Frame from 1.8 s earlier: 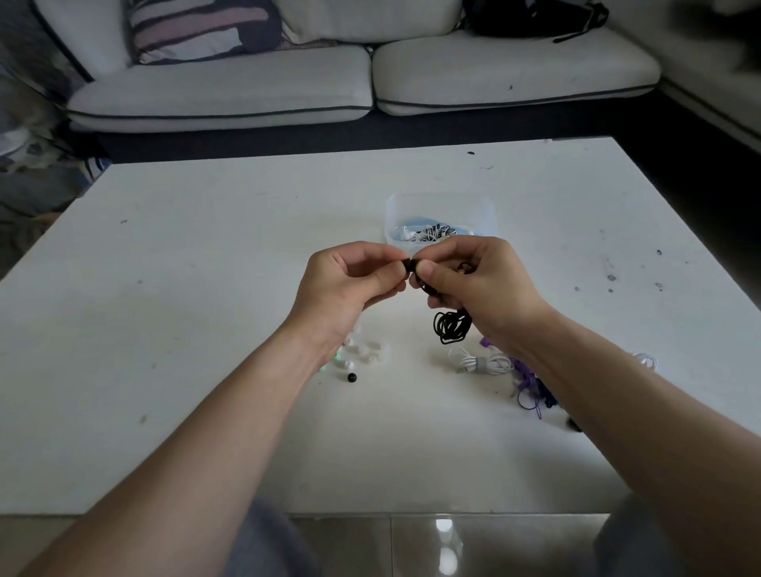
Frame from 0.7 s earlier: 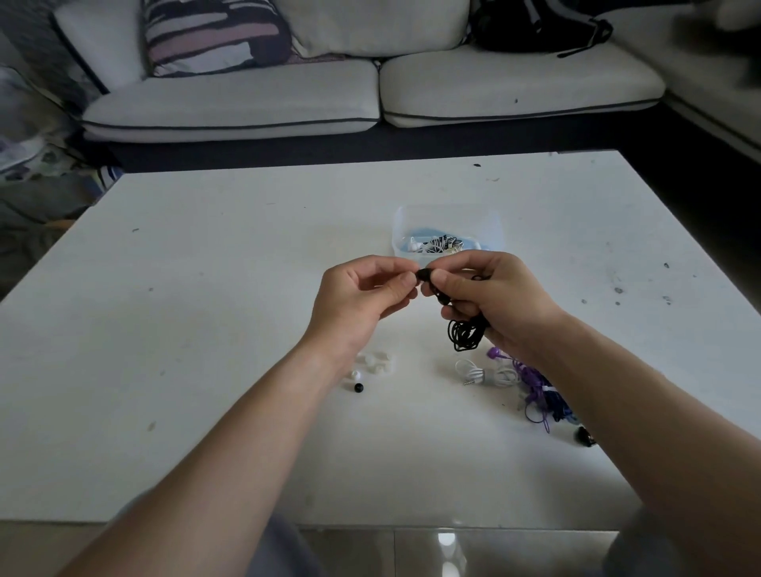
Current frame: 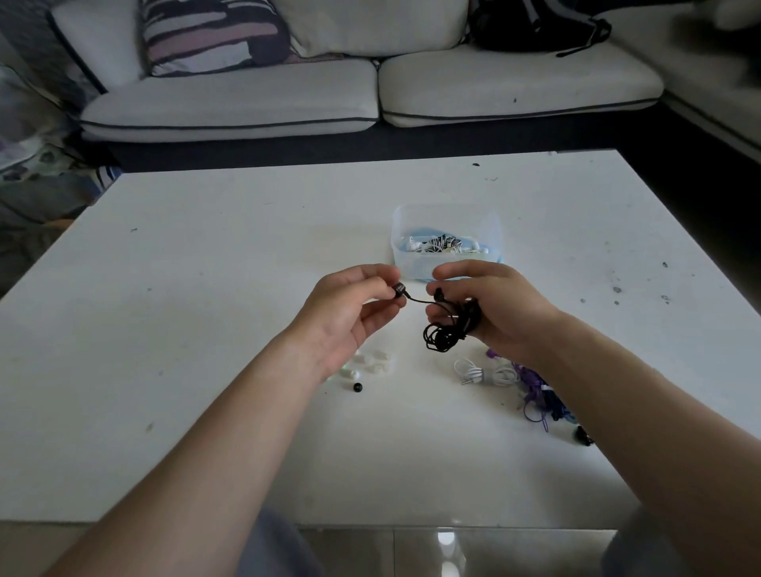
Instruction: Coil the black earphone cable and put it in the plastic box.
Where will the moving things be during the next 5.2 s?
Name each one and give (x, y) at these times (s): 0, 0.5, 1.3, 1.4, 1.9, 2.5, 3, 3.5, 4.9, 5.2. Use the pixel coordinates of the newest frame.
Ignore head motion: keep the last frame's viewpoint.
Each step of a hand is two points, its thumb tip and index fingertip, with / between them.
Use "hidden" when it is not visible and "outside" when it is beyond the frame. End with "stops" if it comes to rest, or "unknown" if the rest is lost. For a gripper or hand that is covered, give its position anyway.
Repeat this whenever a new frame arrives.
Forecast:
black earphones: (449, 327) (450, 327) (444, 337) (448, 337) (437, 342) (436, 326) (436, 320) (435, 322) (438, 331) (437, 329)
black ear tip: (358, 388) (358, 388) (358, 388) (358, 388) (376, 345) (399, 290) (409, 280) (413, 284) stops
left hand: (391, 295)/(400, 277) (395, 305)/(410, 285) (373, 332)/(397, 326) (356, 340)/(377, 336) (352, 381)/(357, 380) (400, 302)/(399, 286) (401, 292)/(405, 274) (404, 292)/(410, 276) stops
right hand: (444, 296)/(433, 279) (453, 296)/(455, 280) (444, 304)/(446, 295) (442, 307)/(442, 297) (439, 312)/(434, 300) (434, 290)/(434, 279) (427, 283)/(429, 274) (428, 284)/(430, 276) (427, 295)/(427, 287) (424, 293)/(424, 283)

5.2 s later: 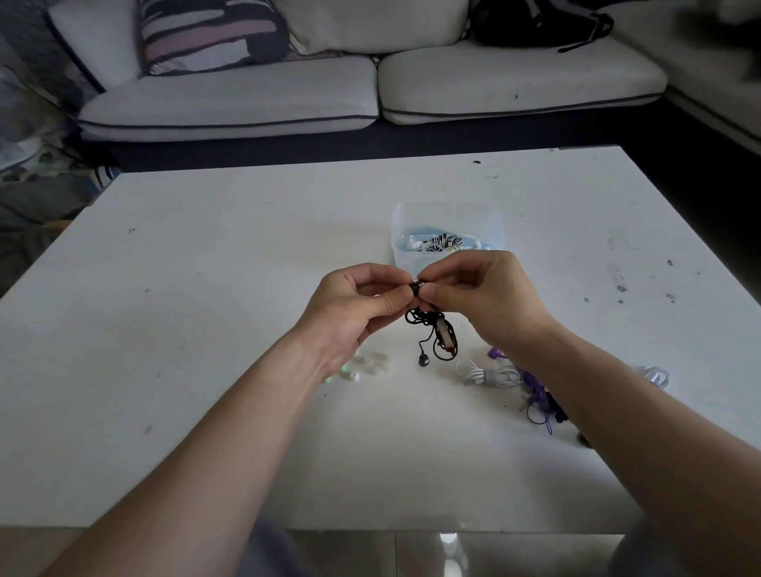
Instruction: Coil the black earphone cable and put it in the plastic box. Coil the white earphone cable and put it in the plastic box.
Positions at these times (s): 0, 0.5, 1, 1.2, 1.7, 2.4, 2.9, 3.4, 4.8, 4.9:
black earphones: (438, 331) (422, 322) (450, 299) (459, 278) (470, 217) (473, 238) stops
white earphones: (490, 376) (490, 376) (490, 376) (490, 376) (490, 376) (490, 376) (497, 381) (460, 302) (545, 247) (520, 254)
black ear tip: (415, 288) (434, 264) (478, 244) (491, 229) hidden hidden hidden hidden hidden hidden
left hand: (408, 296)/(408, 282) (399, 289)/(418, 296) (397, 315)/(415, 305) (404, 282)/(413, 266) (434, 230)/(439, 218) (431, 284)/(447, 285) (484, 391)/(489, 372) (449, 288)/(447, 287) (439, 295)/(452, 299) (421, 294)/(445, 293)
right hand: (424, 294)/(424, 284) (440, 271)/(424, 255) (476, 255)/(474, 245) (488, 240)/(486, 232) (481, 204)/(480, 188) (518, 270)/(494, 269) (521, 376)/(508, 359) (461, 318)/(459, 329) (525, 240)/(528, 254) (495, 251)/(496, 266)

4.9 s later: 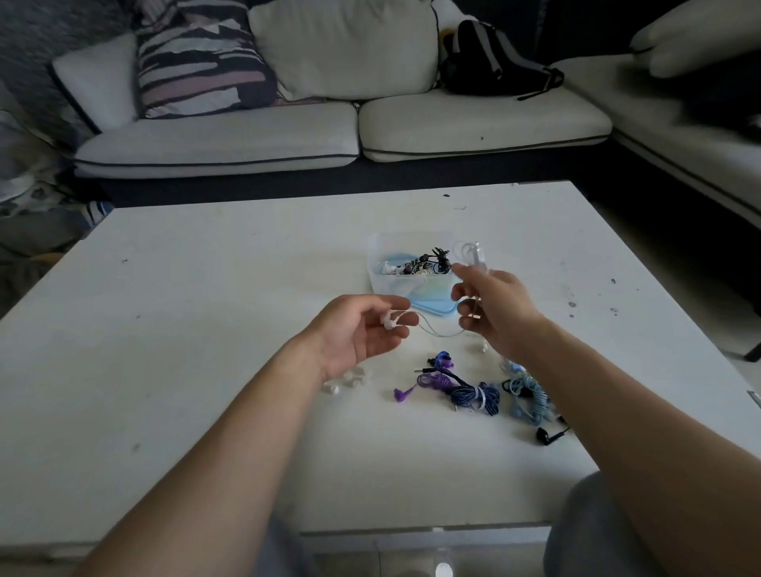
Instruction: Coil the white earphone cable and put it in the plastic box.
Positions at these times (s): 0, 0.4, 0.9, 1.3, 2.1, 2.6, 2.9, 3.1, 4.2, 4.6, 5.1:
white earphones: (472, 274) (412, 304) (408, 300) (428, 277) (427, 282) stops
white ear tip: hidden hidden hidden hidden hidden hidden hidden (327, 334) (384, 296) (386, 296) (389, 300)
left hand: (390, 310)/(411, 309) (384, 325)/(407, 309) (385, 320)/(397, 313) (345, 315)/(353, 321) (325, 344)/(338, 343) (321, 360)/(334, 362) (316, 343)/(327, 339) (320, 333)/(329, 328) (381, 303)/(379, 284) (378, 305)/(381, 287) (385, 305)/(384, 291)
right hand: (453, 272)/(454, 284) (396, 312)/(391, 316) (393, 312)/(394, 313) (411, 283)/(409, 287) (411, 289)/(409, 293) (408, 294)/(405, 297) (408, 296)/(405, 298) (406, 301)/(403, 301) (397, 297)/(394, 295) (399, 297)/(397, 298) (398, 302)/(396, 302)

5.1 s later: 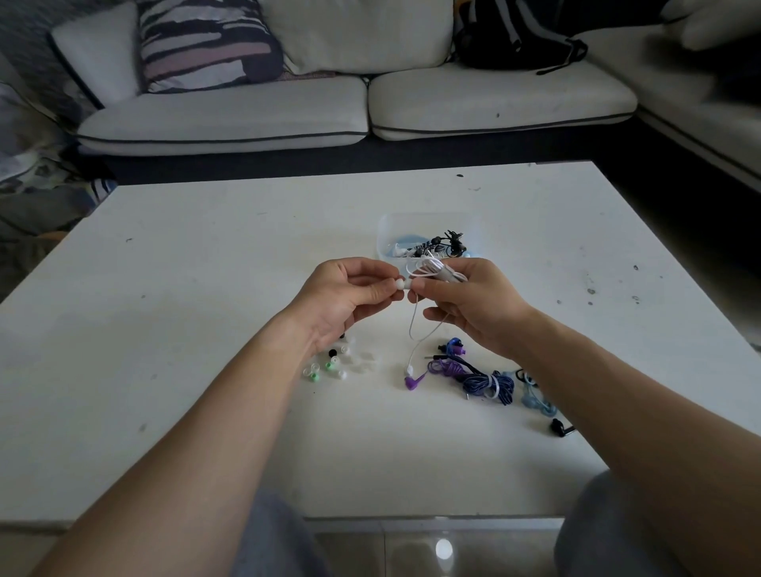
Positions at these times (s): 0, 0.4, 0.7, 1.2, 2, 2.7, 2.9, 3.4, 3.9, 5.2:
white earphones: (436, 268) (437, 269) (438, 269) (439, 269) (436, 270) (483, 250) (484, 286) (442, 337) stops
white ear tip: (401, 283) (406, 286) (405, 286) (408, 287) (410, 286) (455, 238) hidden hidden hidden hidden
left hand: (397, 289)/(395, 274) (401, 290)/(401, 278) (400, 288)/(402, 276) (401, 290)/(403, 276) (404, 288)/(408, 277) (398, 319)/(404, 333) (372, 297)/(381, 305) (399, 303)/(405, 293) (379, 293)/(378, 292) (392, 307)/(390, 283)
right hand: (411, 286)/(409, 285) (413, 289)/(413, 287) (414, 288)/(414, 287) (414, 290)/(414, 289) (415, 290)/(412, 289) (456, 245)/(453, 246) (456, 279)/(455, 283) (436, 317)/(423, 299) (409, 292)/(402, 295) (405, 296)/(404, 296)

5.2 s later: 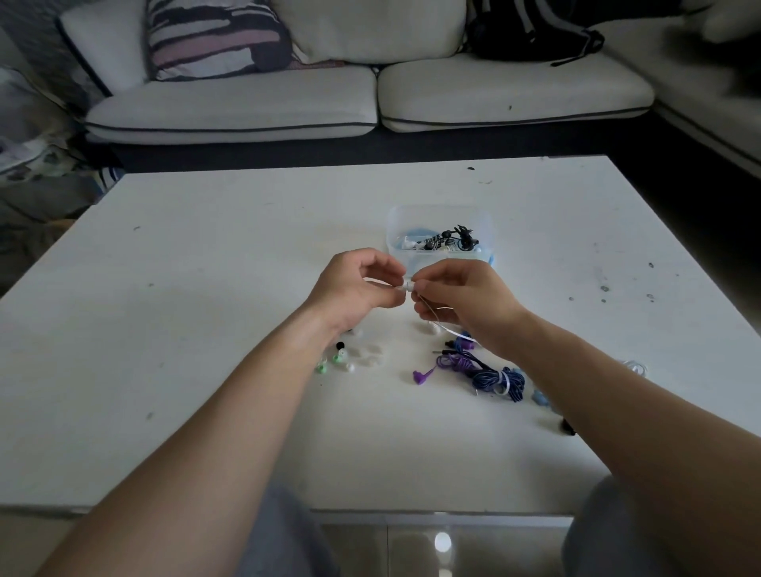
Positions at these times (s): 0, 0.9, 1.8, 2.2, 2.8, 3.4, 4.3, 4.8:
white earphones: (452, 327) (458, 328) (463, 330) (463, 330) (465, 332) (469, 331) (473, 332) (470, 326)
left hand: (402, 300)/(402, 275) (403, 296)/(407, 269) (410, 285)/(406, 265) (407, 283)/(404, 263) (406, 288)/(410, 273) (413, 289)/(415, 273) (415, 301)/(426, 301) (425, 342)/(434, 338)
right hand: (416, 289)/(415, 289) (417, 287)/(419, 287) (425, 284)/(420, 285) (425, 281)/(422, 283) (426, 283)/(423, 286) (429, 284)/(427, 285) (464, 318)/(459, 301) (470, 324)/(486, 333)

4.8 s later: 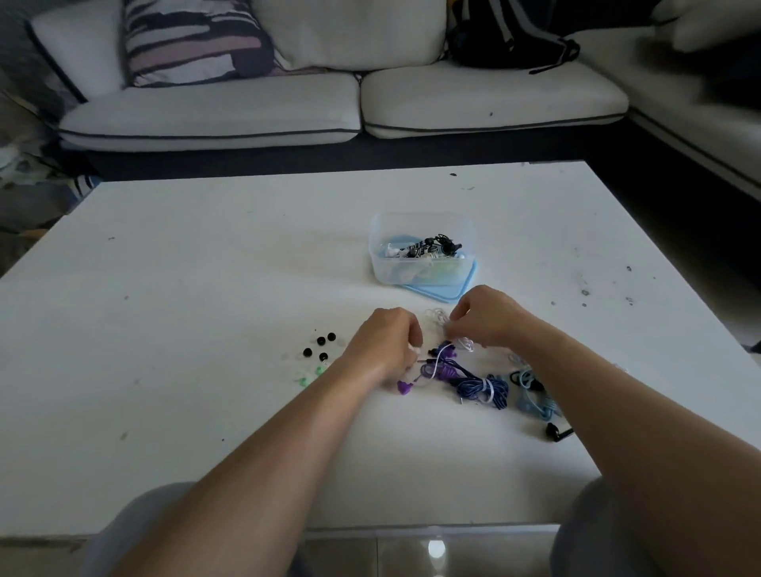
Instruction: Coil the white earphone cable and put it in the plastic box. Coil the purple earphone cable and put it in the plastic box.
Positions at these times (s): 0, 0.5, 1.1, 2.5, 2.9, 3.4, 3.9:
white earphones: (453, 333) (436, 221) (406, 245) stops
purple earphones: (439, 370) (439, 370) (439, 370) (424, 341) (401, 325) (407, 300) (404, 304)
left hand: (409, 350)/(418, 346) (390, 226)/(387, 217) (380, 225)/(387, 225) (403, 338)/(408, 336) (398, 317)/(403, 323) (382, 303)/(383, 293) (373, 289)/(380, 285)
right hand: (454, 332)/(469, 340) (434, 226)/(435, 234) (450, 225)/(430, 222) (465, 370)/(471, 337) (392, 326)/(398, 327) (395, 305)/(406, 300) (381, 295)/(386, 292)

